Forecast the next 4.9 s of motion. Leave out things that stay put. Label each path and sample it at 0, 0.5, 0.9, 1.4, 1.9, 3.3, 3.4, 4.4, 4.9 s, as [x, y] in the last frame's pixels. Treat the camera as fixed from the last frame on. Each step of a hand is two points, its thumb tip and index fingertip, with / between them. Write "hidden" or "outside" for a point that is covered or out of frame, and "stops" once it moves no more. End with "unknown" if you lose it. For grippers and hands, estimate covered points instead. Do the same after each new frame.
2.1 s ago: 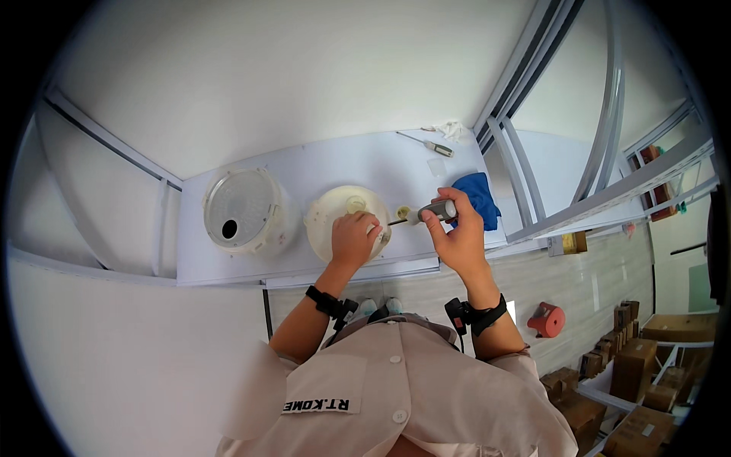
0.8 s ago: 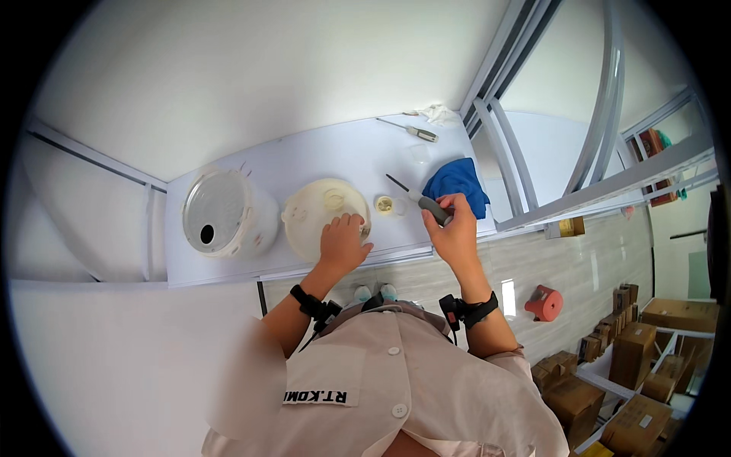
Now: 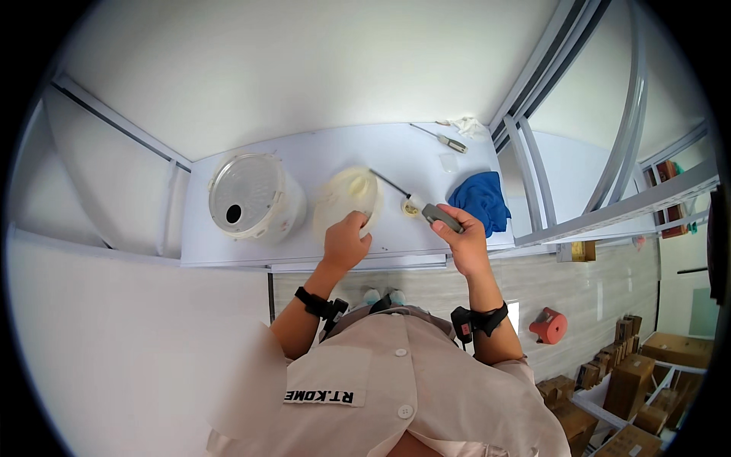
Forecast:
gray-handled screwdriver: [427, 211] [401, 211] [386, 203] [380, 202] [387, 205] [449, 169] [450, 169] [454, 179] [444, 190]
round cream plastic lid: [346, 208] [355, 195] [357, 217] [363, 223] [363, 224] [336, 194] [337, 192] [352, 205] [350, 207]
white curved lid handle: hidden [320, 239] [288, 275] [269, 279] [266, 281] [380, 218] [383, 217] [384, 219] [367, 230]
left hand: [367, 232]/[362, 225] [347, 228]/[343, 209] [344, 239]/[342, 208] [352, 234]/[347, 214] [355, 236]/[347, 219] [338, 217]/[333, 202] [339, 218]/[334, 202] [368, 243]/[374, 239] [395, 243]/[395, 214]
right hand: [435, 219]/[437, 205] [408, 234]/[401, 213] [374, 241]/[379, 226] [361, 229]/[368, 218] [366, 229]/[367, 215] [420, 186]/[422, 195] [423, 184]/[425, 193] [423, 193]/[428, 198] [413, 210]/[416, 208]

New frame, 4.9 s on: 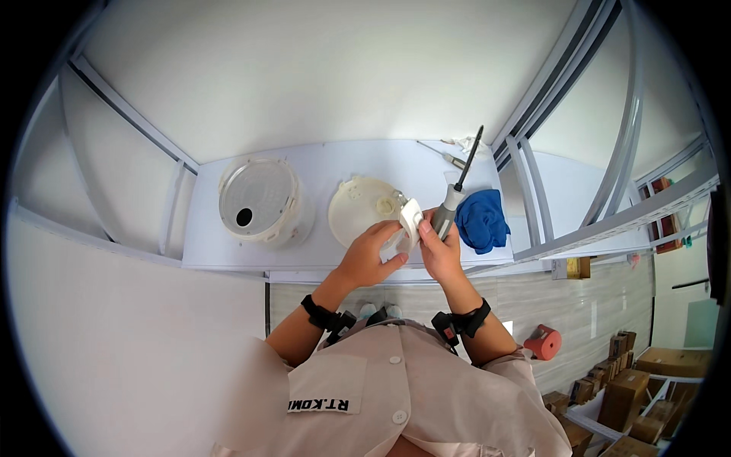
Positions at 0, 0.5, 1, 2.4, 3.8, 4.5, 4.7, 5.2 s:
gray-handled screwdriver: [451, 203] [437, 193] [438, 196] [452, 191] [407, 235] [294, 195] [285, 194] [284, 193]
white curved lid handle: [410, 222] [400, 217] [362, 215] [373, 210] [373, 210] hidden hidden hidden
left hand: [402, 253]/[403, 226] [379, 236]/[379, 241] [363, 232]/[353, 240] [363, 256]/[355, 244] [381, 249]/[381, 237] [291, 222]/[285, 213] [295, 220]/[289, 215] [298, 219]/[294, 216]
right hand: [422, 221]/[424, 220] [416, 213]/[416, 210] [417, 217]/[419, 218] [427, 212]/[431, 213] [414, 243]/[428, 206] [294, 206]/[321, 148] [283, 206]/[301, 159] [281, 202]/[300, 161]

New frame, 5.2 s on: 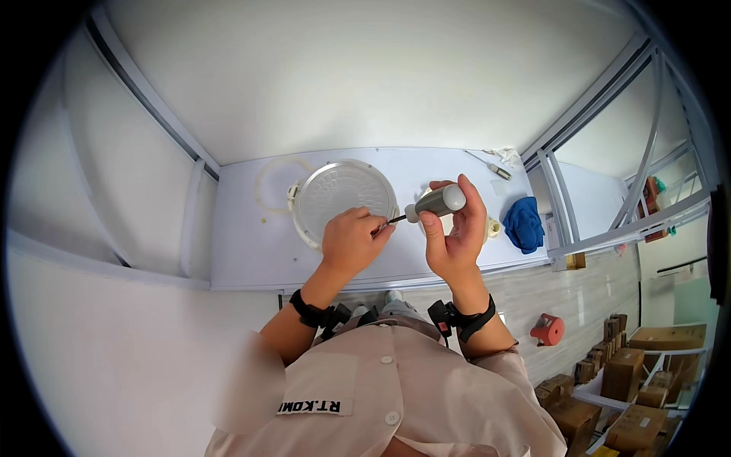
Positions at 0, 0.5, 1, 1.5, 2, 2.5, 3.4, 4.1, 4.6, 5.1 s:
gray-handled screwdriver: [429, 206] [425, 202] [421, 203] [422, 198] [418, 196] [416, 202] [418, 193] [419, 187] [420, 188] [418, 194]
right hand: [419, 216]/[455, 174] [411, 212]/[444, 170] [404, 215]/[436, 172] [421, 208]/[438, 155] [412, 206]/[419, 165] [411, 215]/[414, 175] [402, 203]/[422, 163] [415, 198]/[421, 161] [415, 193]/[427, 162] [422, 194]/[423, 169]

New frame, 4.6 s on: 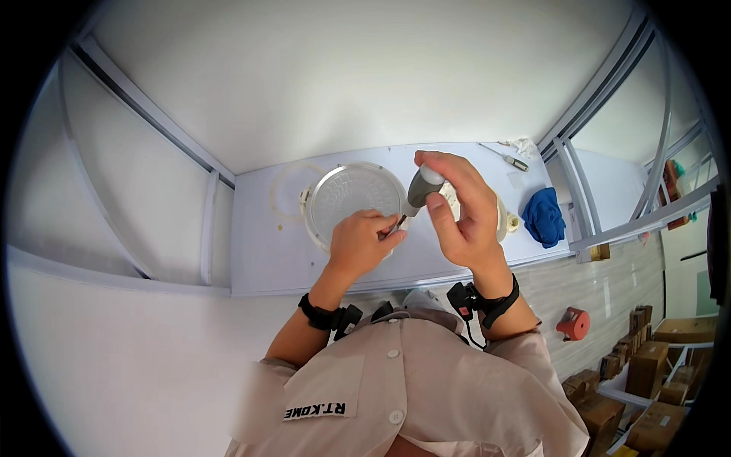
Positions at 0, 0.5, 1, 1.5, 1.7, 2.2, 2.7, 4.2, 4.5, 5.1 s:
right hand: [416, 196]/[425, 163] [424, 197]/[421, 171] [427, 199]/[424, 165] [436, 190]/[430, 162] [425, 193]/[428, 155] [425, 203]/[423, 154] [427, 209]/[411, 168] [410, 214]/[418, 153] [407, 217]/[415, 158] [421, 204]/[438, 146]

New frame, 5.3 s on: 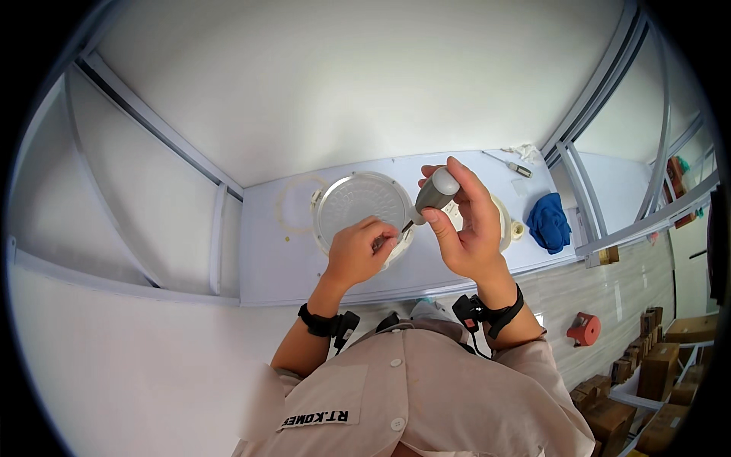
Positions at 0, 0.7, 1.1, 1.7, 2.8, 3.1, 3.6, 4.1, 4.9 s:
gray-handled screwdriver: [432, 197] [446, 201] [439, 203] [432, 205] [442, 216] [437, 216] [437, 216] [428, 225] [410, 219]
left hand: [395, 242]/[391, 235] [395, 255]/[402, 238] [368, 279]/[383, 268] [357, 265]/[367, 261] [394, 261]/[397, 252] [401, 258]/[397, 251] stops
right hand: [423, 211]/[441, 159] [438, 214]/[456, 167] [430, 216]/[446, 170] [424, 219]/[437, 173] [437, 229]/[458, 180] [432, 229]/[451, 181] [430, 230]/[449, 183] [412, 240]/[438, 196] [396, 233]/[415, 191]

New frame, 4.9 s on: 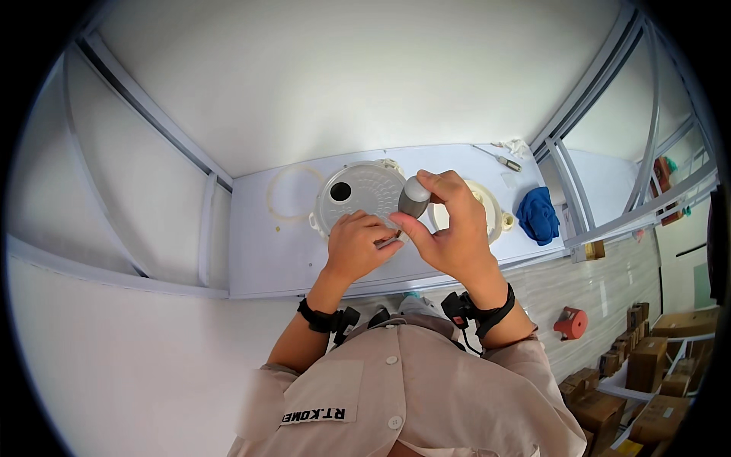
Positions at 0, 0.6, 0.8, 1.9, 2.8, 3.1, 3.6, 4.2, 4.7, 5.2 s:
gray-handled screwdriver: [411, 202] [421, 211] [418, 207] [417, 211] [423, 220] [419, 213] [415, 201] [409, 217] [414, 217] [413, 214]
right hand: [396, 216]/[418, 174] [410, 217]/[422, 183] [410, 218]/[414, 181] [420, 219]/[414, 182] [415, 234]/[420, 199] [418, 220]/[408, 196] [413, 212]/[410, 177] [406, 227]/[407, 193] [408, 232]/[410, 193] [414, 225]/[407, 195]

